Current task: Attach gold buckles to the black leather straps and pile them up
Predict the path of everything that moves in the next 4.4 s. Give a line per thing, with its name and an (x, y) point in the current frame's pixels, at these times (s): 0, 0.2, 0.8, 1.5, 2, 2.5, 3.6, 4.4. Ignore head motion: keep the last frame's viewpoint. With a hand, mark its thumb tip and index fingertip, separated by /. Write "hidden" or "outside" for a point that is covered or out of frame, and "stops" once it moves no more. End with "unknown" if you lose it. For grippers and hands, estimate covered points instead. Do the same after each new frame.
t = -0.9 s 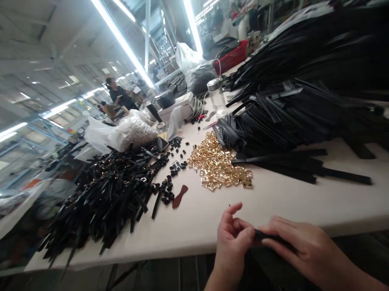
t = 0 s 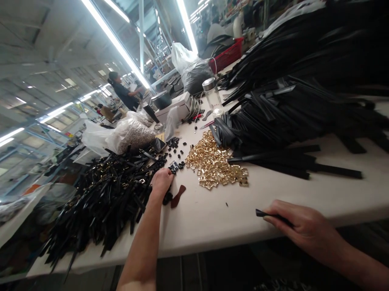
black leather strap: (275, 217) (279, 219) (268, 229) (273, 253) (278, 263) (281, 250) (296, 222) (283, 229)
small black keeper loop: hidden (201, 189) (257, 224) (266, 248) (268, 256) (272, 248) hidden hidden
gold buckle: hidden hidden hidden hidden hidden hidden (245, 179) (246, 201)
left hand: (174, 176)/(174, 177) (200, 187)/(199, 190) (255, 224)/(249, 225) (271, 254)/(259, 243) (272, 254)/(263, 247) (276, 255)/(267, 246) (245, 186)/(247, 182) (249, 203)/(248, 199)
right hand: (266, 217)/(268, 221) (270, 217)/(266, 219) (276, 232)/(268, 232) (290, 262)/(275, 253) (291, 266)/(275, 264) (287, 251)/(270, 237) (298, 225)/(300, 238) (282, 231)/(297, 247)

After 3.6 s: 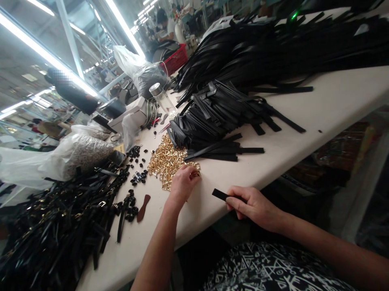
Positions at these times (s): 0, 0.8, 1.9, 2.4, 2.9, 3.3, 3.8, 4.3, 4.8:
black leather strap: (226, 197) (217, 207) (216, 204) (218, 202) (223, 204) (223, 207) (222, 209) (225, 211) (216, 211)
gold buckle: (196, 172) (194, 192) (206, 196) (214, 201) (213, 201) (212, 204) (213, 209) (216, 208) (206, 206)
left hand: (197, 178)/(198, 174) (196, 193)/(196, 189) (198, 200)/(204, 195) (209, 201)/(208, 196) (213, 204)/(207, 198) (212, 205)/(206, 201) (213, 209)/(207, 205) (218, 213)/(213, 210) (205, 209)/(202, 210)
right hand: (226, 199)/(230, 208) (216, 208)/(226, 216) (218, 206)/(217, 214) (219, 204)/(219, 213) (222, 208)/(215, 211) (222, 209)/(215, 213) (216, 213)/(215, 216) (218, 213)/(222, 218) (222, 214)/(226, 221)

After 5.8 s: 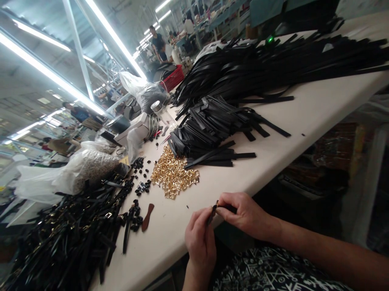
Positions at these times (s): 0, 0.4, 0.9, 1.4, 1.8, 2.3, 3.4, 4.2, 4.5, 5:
black leather strap: (225, 207) (224, 224) (202, 208) (193, 187) (196, 174) (192, 176) (185, 191) (185, 196) stops
small black keeper loop: hidden hidden hidden (192, 185) (199, 179) (198, 183) (187, 193) (190, 198) stops
gold buckle: (216, 207) (216, 227) (201, 212) (197, 206) (203, 192) (206, 194) (202, 203) hidden hidden hidden
left hand: (209, 222)/(212, 210) (216, 230)/(215, 216) (201, 214)/(201, 216) (198, 206)/(197, 208) (169, 197)/(172, 196) (148, 191)/(148, 191) (191, 208)/(188, 204) (192, 210)/(192, 205) (195, 209)/(193, 203) (196, 210)/(194, 205)
right hand: (218, 210)/(221, 216) (220, 228)/(224, 230) (202, 204)/(206, 207) (193, 209)/(189, 203) (198, 194)/(199, 193) (203, 195)/(206, 196) (199, 205)/(205, 211) (200, 210)/(206, 213) (199, 207)/(207, 215) (201, 208)/(209, 216)

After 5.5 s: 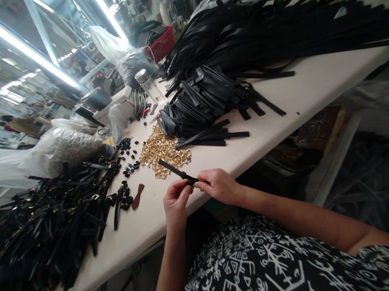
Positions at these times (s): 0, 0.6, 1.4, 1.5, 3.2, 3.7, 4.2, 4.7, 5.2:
black leather strap: (180, 173) (182, 177) (178, 179) (178, 179) (103, 211) hidden hidden hidden hidden
small black keeper loop: (184, 175) (184, 179) (182, 179) (182, 179) (109, 207) hidden hidden hidden hidden
small black keeper loop: (190, 184) (193, 185) (190, 183) (189, 183) (117, 201) hidden hidden hidden hidden
left hand: (189, 186)/(186, 182) (193, 188)/(191, 184) (190, 186)/(187, 184) (189, 186)/(187, 186) (102, 207)/(110, 208) unknown
right hand: (195, 184)/(202, 189) (196, 187)/(198, 193) (192, 186)/(187, 186) (192, 183)/(189, 185) unknown

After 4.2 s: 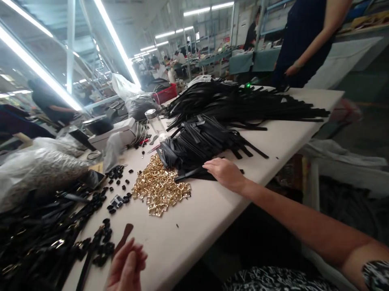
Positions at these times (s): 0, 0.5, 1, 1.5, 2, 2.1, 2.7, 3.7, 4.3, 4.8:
black leather strap: hidden hidden (211, 243) (235, 218) (237, 248) (234, 247) (228, 240) (218, 232) (219, 220) (220, 211)
right hand: (209, 169)/(205, 168) (205, 167)/(205, 170) (222, 234)/(219, 241) (235, 230)/(231, 228) (239, 254)/(229, 238) (233, 257)/(227, 248) (226, 242)/(228, 244) (218, 236)/(211, 231) unknown

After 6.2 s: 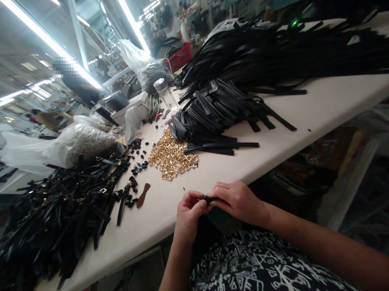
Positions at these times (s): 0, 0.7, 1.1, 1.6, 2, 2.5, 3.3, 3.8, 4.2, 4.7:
black leather strap: (214, 200) (207, 202) (214, 183) (214, 182) (214, 183) (208, 184) (219, 180) (211, 190) (216, 189) (212, 192)
gold buckle: hidden hidden hidden (164, 173) (161, 171) (201, 191) (206, 185) (202, 183) (205, 190) (202, 188)
left hand: (205, 200)/(201, 198) (204, 203)/(203, 206) (170, 183)/(171, 180) (164, 173)/(167, 171) (161, 168)/(161, 165) (198, 187)/(193, 176) (207, 183)/(204, 186) (201, 180)/(204, 180) (205, 184)/(208, 183) (200, 184)/(202, 182)
right hand: (211, 200)/(209, 200) (204, 205)/(211, 210) (211, 186)/(218, 195) (213, 183)/(220, 193) (213, 184)/(219, 194) (206, 189)/(209, 193) (215, 181)/(214, 188) (211, 190)/(209, 193) (218, 189)/(215, 192) (214, 193)/(210, 196)

